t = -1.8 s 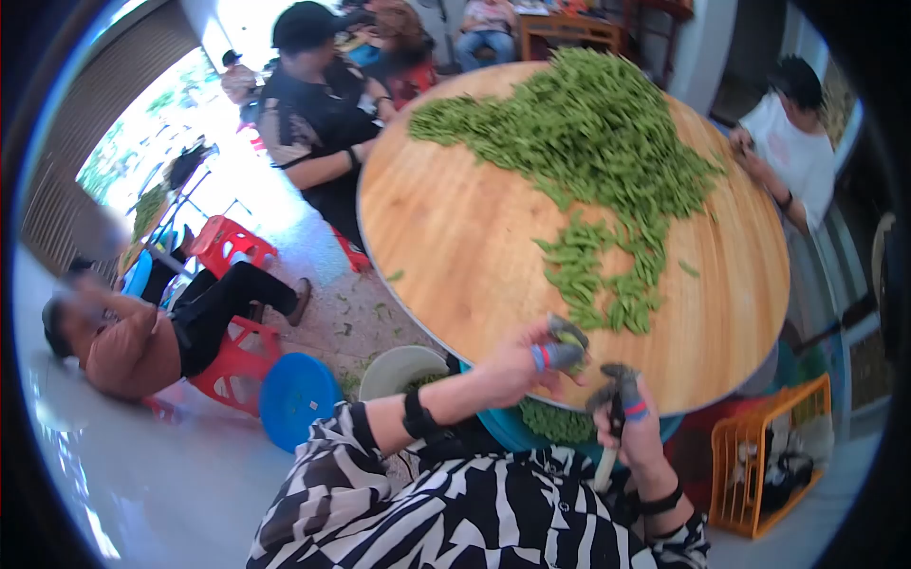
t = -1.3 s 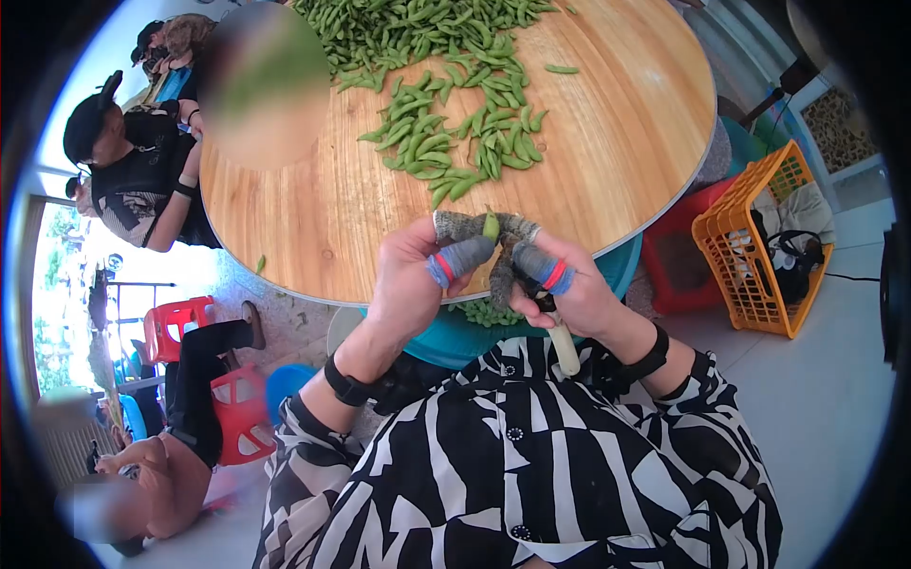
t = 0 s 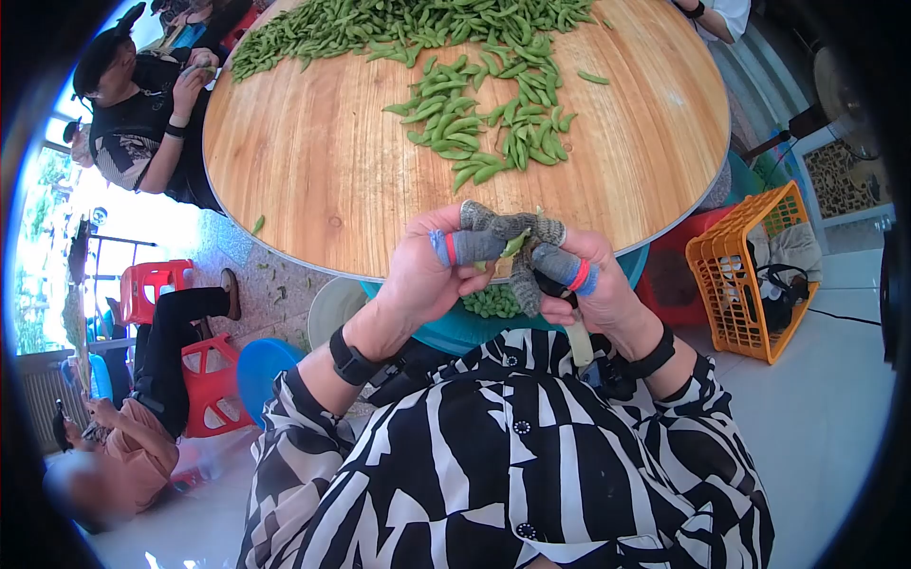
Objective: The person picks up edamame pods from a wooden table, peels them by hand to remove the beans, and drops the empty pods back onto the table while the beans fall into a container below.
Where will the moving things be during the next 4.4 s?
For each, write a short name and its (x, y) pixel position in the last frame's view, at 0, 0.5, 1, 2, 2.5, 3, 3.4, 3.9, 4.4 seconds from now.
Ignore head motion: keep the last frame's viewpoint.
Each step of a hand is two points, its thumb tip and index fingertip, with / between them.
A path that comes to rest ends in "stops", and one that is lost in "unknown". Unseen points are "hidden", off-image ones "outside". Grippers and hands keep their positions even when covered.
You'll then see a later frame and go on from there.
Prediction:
small knife with a pale handle: (578, 336) (579, 338) hidden hidden (609, 299) (576, 308) (569, 316) (586, 316) hidden
green edamame pod: (488, 172) (488, 172) (488, 172) (488, 172) (499, 178) (510, 185) (515, 197) (517, 222) hidden
left hand: (488, 238)/(503, 227) (496, 244)/(508, 233) (495, 244)/(502, 248) (463, 254)/(484, 237) (465, 182)/(492, 167) (496, 198)/(498, 177) (503, 212)/(499, 174) (495, 222)/(491, 197) (514, 260)/(520, 224)
right hand: (545, 249)/(507, 235) (543, 246)/(507, 244) (524, 264)/(519, 230) (572, 224)/(563, 203) (588, 213)/(563, 202) (552, 213)/(525, 188) (548, 218)/(515, 195) (541, 247)/(515, 218) (542, 275)/(538, 243)

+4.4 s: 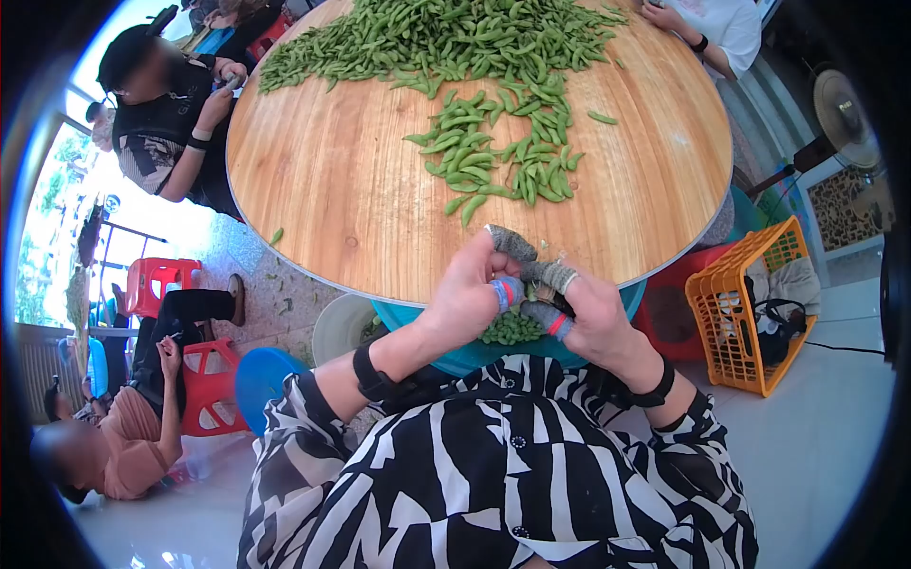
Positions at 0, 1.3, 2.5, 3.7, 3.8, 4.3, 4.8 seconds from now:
green edamame pod: (473, 208) hidden (523, 254) hidden hidden (373, 328) hidden
green edamame pod: hidden hidden (467, 215) (467, 215) (467, 215) (467, 215) (484, 226)
left hand: (517, 291)/(525, 257) (466, 220)/(471, 205) (500, 244)/(511, 237) (510, 265)/(506, 281) (506, 269)/(506, 283) (368, 368)/(363, 346) (482, 217)/(479, 204)
right hand: (542, 305)/(540, 276) (557, 262)/(532, 242) (552, 270)/(526, 243) (518, 297)/(521, 267) (512, 307)/(518, 279) (528, 333)/(528, 313) (585, 256)/(558, 243)

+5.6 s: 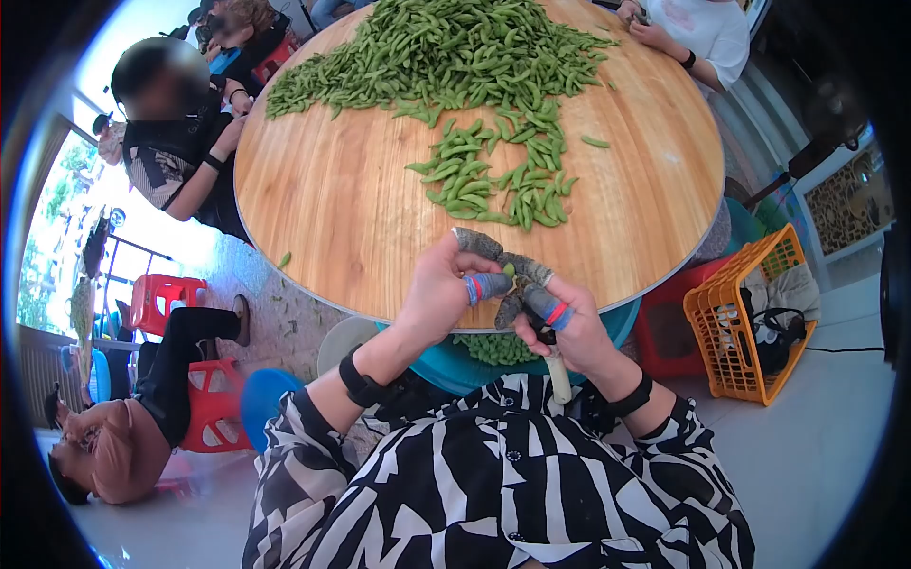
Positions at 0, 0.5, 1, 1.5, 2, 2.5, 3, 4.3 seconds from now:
small knife with a pale handle: (557, 370) (561, 374) (572, 373) (582, 376) (590, 378) (574, 375) (565, 369) (568, 376)
green edamame pod: (508, 270) (509, 277) (522, 292) (520, 332) (518, 370) hidden hidden hidden
left hand: (506, 284)/(493, 249) (498, 290)/(485, 254) (503, 285)/(506, 254) (491, 337)/(517, 298) (502, 369)/(516, 340) (445, 233)/(454, 221) (462, 220)/(465, 201) (501, 271)/(506, 252)
right hand: (534, 289)/(507, 271) (534, 294)/(509, 272) (543, 308)/(517, 284) (530, 350)/(518, 326) (556, 318)/(545, 302) (578, 278)/(546, 276) (559, 279)/(529, 264) (549, 293)/(521, 280)

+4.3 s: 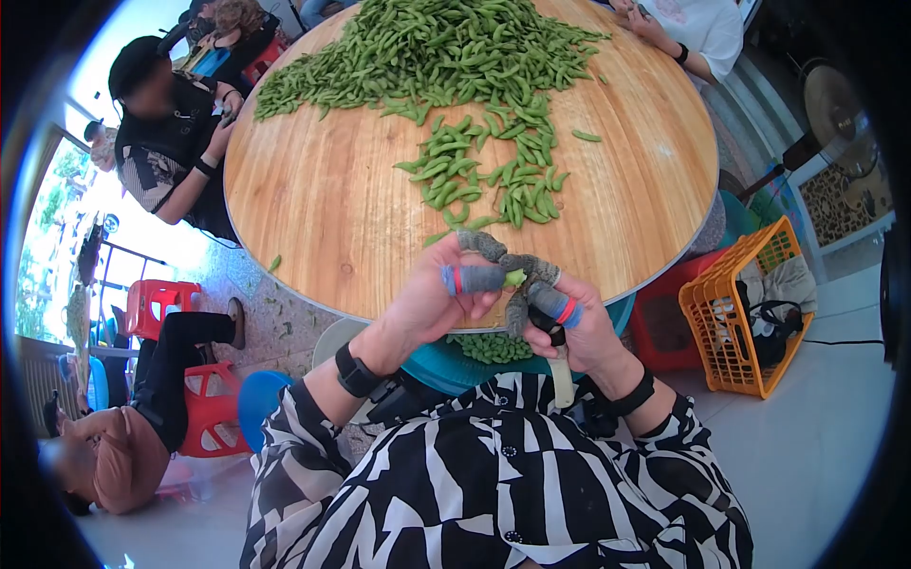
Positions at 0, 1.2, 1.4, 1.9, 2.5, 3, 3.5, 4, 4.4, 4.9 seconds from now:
green edamame pod: (514, 277) (511, 300) (518, 302) (524, 295) (522, 297) (509, 298) (504, 332) (421, 368) hidden hidden
green edamame pod: (484, 222) (484, 222) (484, 222) (484, 222) (484, 222) (484, 222) (484, 222) (484, 222) (484, 222) (501, 232)
left hand: (490, 269)/(496, 250) (490, 313)/(494, 289) (482, 319)/(490, 302) (502, 311)/(499, 297) (500, 311)/(492, 311) (492, 318)/(491, 309) (487, 347)/(492, 335) (397, 386)/(396, 374) (422, 272)/(420, 253) (486, 246)/(485, 236)
right hand: (540, 291)/(511, 279) (531, 297)/(501, 289) (537, 290)/(506, 302) (540, 293)/(516, 297) (547, 290)/(533, 290) (539, 309)/(538, 298) (510, 344)/(509, 318) (523, 364)/(522, 342) (559, 284)/(532, 289) (567, 280)/(533, 275)

